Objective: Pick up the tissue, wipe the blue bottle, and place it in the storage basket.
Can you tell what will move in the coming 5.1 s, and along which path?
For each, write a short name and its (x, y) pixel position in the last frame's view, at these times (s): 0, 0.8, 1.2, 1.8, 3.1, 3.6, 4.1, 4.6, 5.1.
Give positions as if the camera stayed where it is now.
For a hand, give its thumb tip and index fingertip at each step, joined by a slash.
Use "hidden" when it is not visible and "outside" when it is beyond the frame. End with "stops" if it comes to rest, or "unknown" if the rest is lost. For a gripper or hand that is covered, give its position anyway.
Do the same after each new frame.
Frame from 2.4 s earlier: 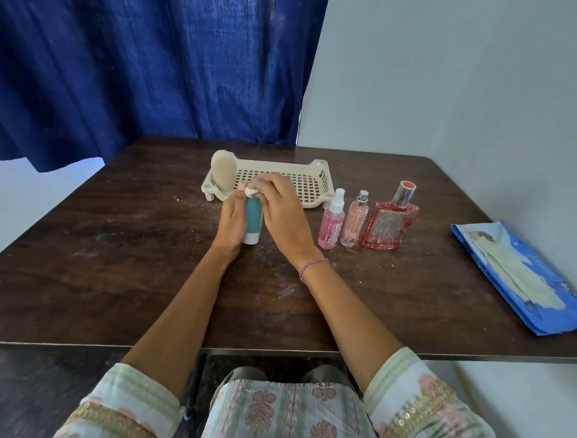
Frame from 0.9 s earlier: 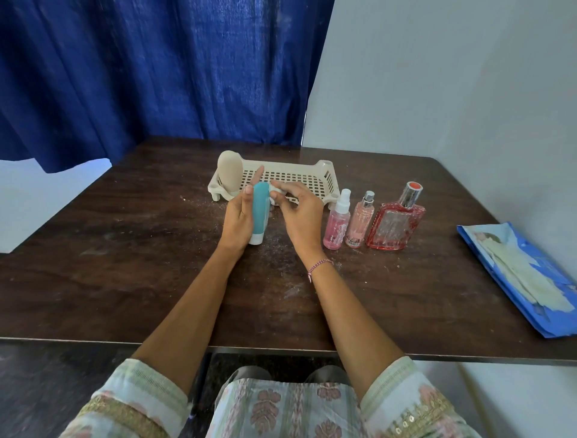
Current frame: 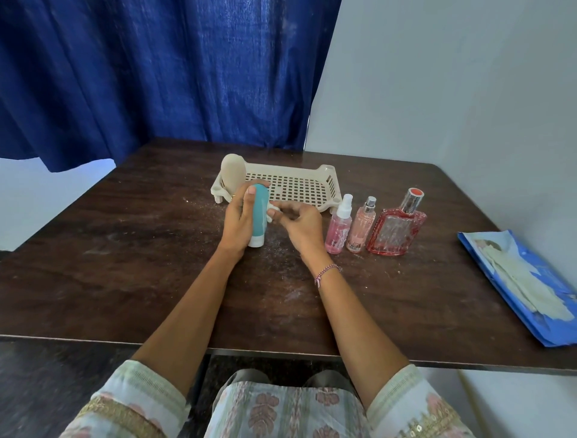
blue squeeze bottle with white cap: (259, 214) (250, 212) (236, 206) (260, 222) (250, 216) (261, 222) (241, 212) (249, 207) (228, 204)
crumpled white tissue: (271, 211) (265, 217) (252, 212) (269, 200) (262, 210) (275, 200) (250, 216) (251, 217) (253, 211)
left hand: (254, 187)/(271, 187) (236, 180)/(258, 184) (215, 177)/(239, 177) (253, 185)/(275, 195) (234, 183)/(249, 195) (258, 192)/(265, 192) (232, 187)/(246, 192) (243, 182)/(253, 190) (206, 180)/(225, 180)
right hand: (270, 210)/(273, 202) (263, 217)/(266, 208) (253, 222)/(255, 208) (268, 201)/(267, 191) (257, 213)/(258, 198) (271, 201)/(276, 191) (247, 224)/(249, 209) (247, 223)/(246, 211) (252, 217)/(249, 203)

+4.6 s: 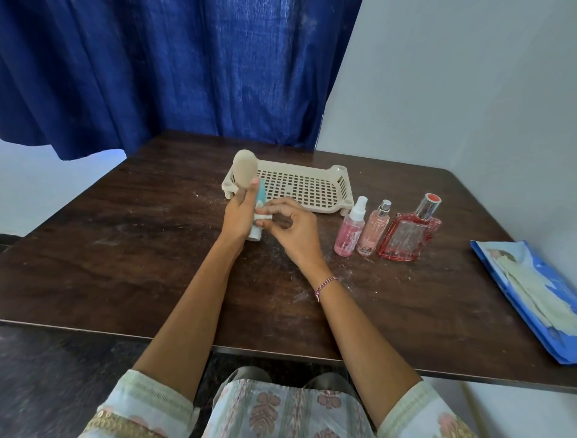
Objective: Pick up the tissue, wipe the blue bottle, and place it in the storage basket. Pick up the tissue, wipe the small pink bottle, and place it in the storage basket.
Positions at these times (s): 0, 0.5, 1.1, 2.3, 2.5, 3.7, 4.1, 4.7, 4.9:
blue squeeze bottle with white cap: (260, 205) (239, 201) (235, 200) (254, 195) (262, 200) (270, 172) stops
crumpled white tissue: (262, 215) (264, 209) (256, 213) (272, 248) stops
left hand: (256, 179)/(265, 188) (219, 175)/(238, 176) (213, 184)/(234, 184) (240, 170)/(260, 166) (249, 175)/(271, 174) (257, 185)/(255, 176) (252, 189)/(250, 181) (251, 191)/(255, 181) (259, 191)/(265, 182)
right hand: (258, 220)/(258, 208) (263, 215)/(261, 200) (255, 220)/(255, 206) (271, 218)/(277, 206) (268, 209)/(279, 194) (270, 177)/(281, 171) (264, 183)/(274, 176) (279, 163)/(284, 161) (274, 163)/(275, 162)

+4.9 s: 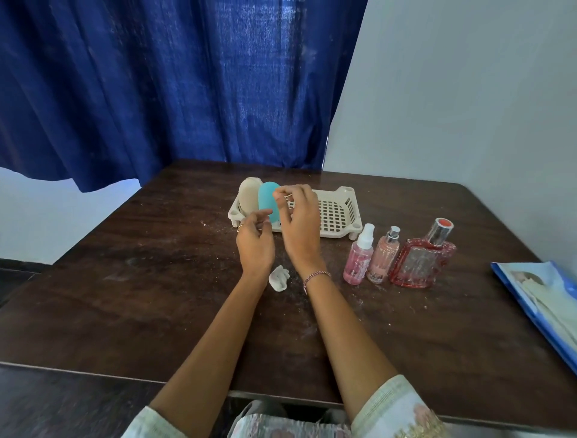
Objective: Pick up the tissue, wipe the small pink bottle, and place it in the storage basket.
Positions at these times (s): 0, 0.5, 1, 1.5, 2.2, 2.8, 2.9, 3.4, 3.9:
crumpled white tissue: (279, 278) (279, 278) (279, 278) (279, 278) (279, 278) (279, 283) (279, 283) (301, 263) (330, 244)
small pink spray bottle with white nozzle: (359, 258) (358, 263) (357, 268) (328, 243) (306, 239) (306, 241) (306, 242) (306, 236) (304, 245)
left hand: (264, 221)/(270, 210) (325, 227)/(326, 216) (362, 234)/(362, 218) (332, 220)/(331, 209) (316, 221)/(319, 204) (316, 223)/(318, 205) (315, 223)/(318, 206) (310, 228)/(309, 200) (306, 225)/(307, 203)
right hand: (278, 193)/(279, 191) (330, 209)/(328, 207) (372, 218)/(368, 207) (343, 209)/(334, 199) (294, 264)/(295, 260) (281, 277)/(280, 268) (283, 278)/(284, 270) (302, 269)/(301, 242) (327, 245)/(331, 230)

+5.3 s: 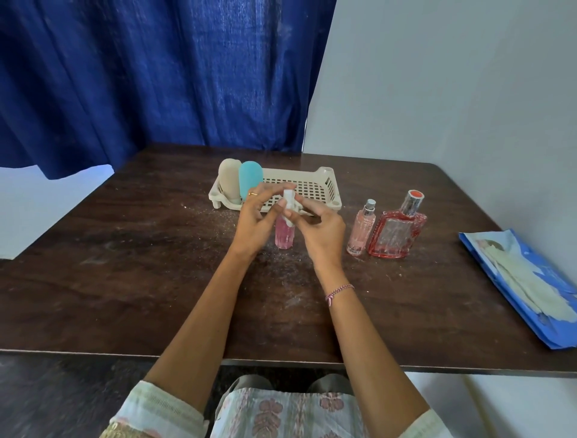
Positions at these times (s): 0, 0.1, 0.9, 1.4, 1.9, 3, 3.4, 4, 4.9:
crumpled white tissue: (291, 207) (291, 207) (288, 208) (286, 209) (292, 212) (289, 212) (285, 213) (277, 245) (278, 218)
left hand: (287, 199)/(295, 186) (285, 199)/(293, 186) (278, 199)/(282, 180) (278, 196)/(282, 181) (275, 198)/(288, 188) (279, 201)/(274, 188) (276, 200)/(274, 187) (276, 194)/(280, 190) (275, 195)/(282, 190)
right hand: (286, 209)/(297, 192) (286, 211)/(298, 195) (291, 213)/(296, 194) (294, 211)/(292, 200) (288, 211)/(294, 196) (291, 209)/(294, 200) (288, 221)/(291, 210) (279, 243)/(280, 235) (286, 226)/(279, 212)

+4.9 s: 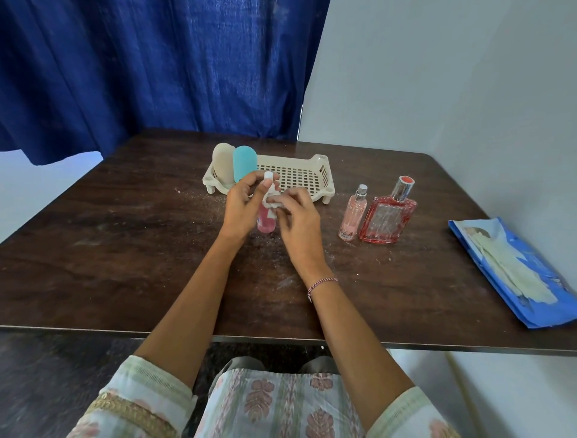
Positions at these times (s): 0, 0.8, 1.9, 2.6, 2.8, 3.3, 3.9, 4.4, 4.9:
crumpled white tissue: (271, 201) (271, 203) (273, 228) (273, 222) (279, 204) (277, 209) (270, 207) (267, 213) (271, 216)
small pink spray bottle with white nozzle: (267, 211) (264, 211) (259, 203) (260, 207) (265, 209) (263, 210) (258, 212) (257, 208) (262, 201)
left hand: (268, 179)/(275, 174) (270, 181)/(269, 170) (254, 176)/(249, 166) (258, 178)/(257, 165) (267, 181)/(270, 167) (267, 180)/(274, 170) (268, 177)/(272, 168) (260, 174)/(267, 161) (273, 194)/(266, 176)
right hand: (279, 210)/(273, 196) (279, 206)/(273, 197) (265, 231)/(273, 221) (267, 221)/(274, 213) (274, 202)/(279, 192) (278, 200)/(277, 197) (273, 201)/(273, 197) (264, 215)/(267, 207) (268, 215)/(270, 206)

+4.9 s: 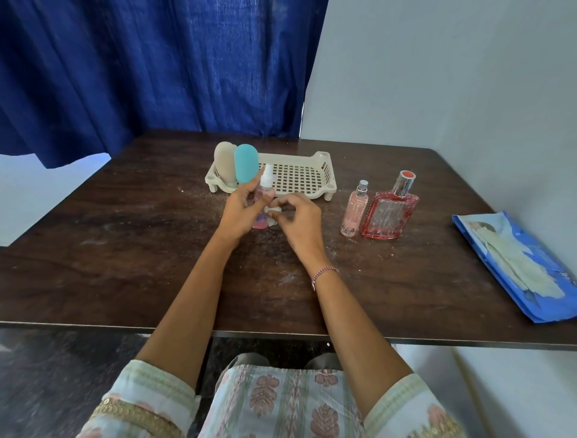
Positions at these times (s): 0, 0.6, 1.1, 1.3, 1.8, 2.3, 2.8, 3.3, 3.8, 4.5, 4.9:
crumpled white tissue: (272, 213) (268, 201) (260, 197) (271, 189) (267, 192) (259, 198) (286, 194) (275, 203) (265, 224) (270, 234) (270, 234)
small pink spray bottle with white nozzle: (263, 199) (250, 187) (246, 179) (246, 180) (244, 182) (256, 191) (269, 202) (267, 193) (259, 186) (259, 183) (269, 188)
left hand: (274, 191)/(267, 174) (244, 174)/(245, 171) (232, 175)/(242, 171) (233, 173)/(244, 169) (232, 176)/(242, 169) (247, 175)/(265, 176) (268, 183)/(279, 178) (271, 189)/(268, 174) (262, 184)/(257, 166) (264, 179)/(254, 161) (273, 185)/(264, 161)
right hand: (269, 212)/(271, 204) (269, 205)/(270, 196) (264, 200)/(265, 191) (276, 192)/(277, 181) (270, 195)/(270, 184) (262, 202)/(263, 192) (290, 187)/(288, 184) (279, 196)/(278, 200) (264, 218)/(264, 211) (276, 202)/(283, 198) (264, 205)/(280, 186)

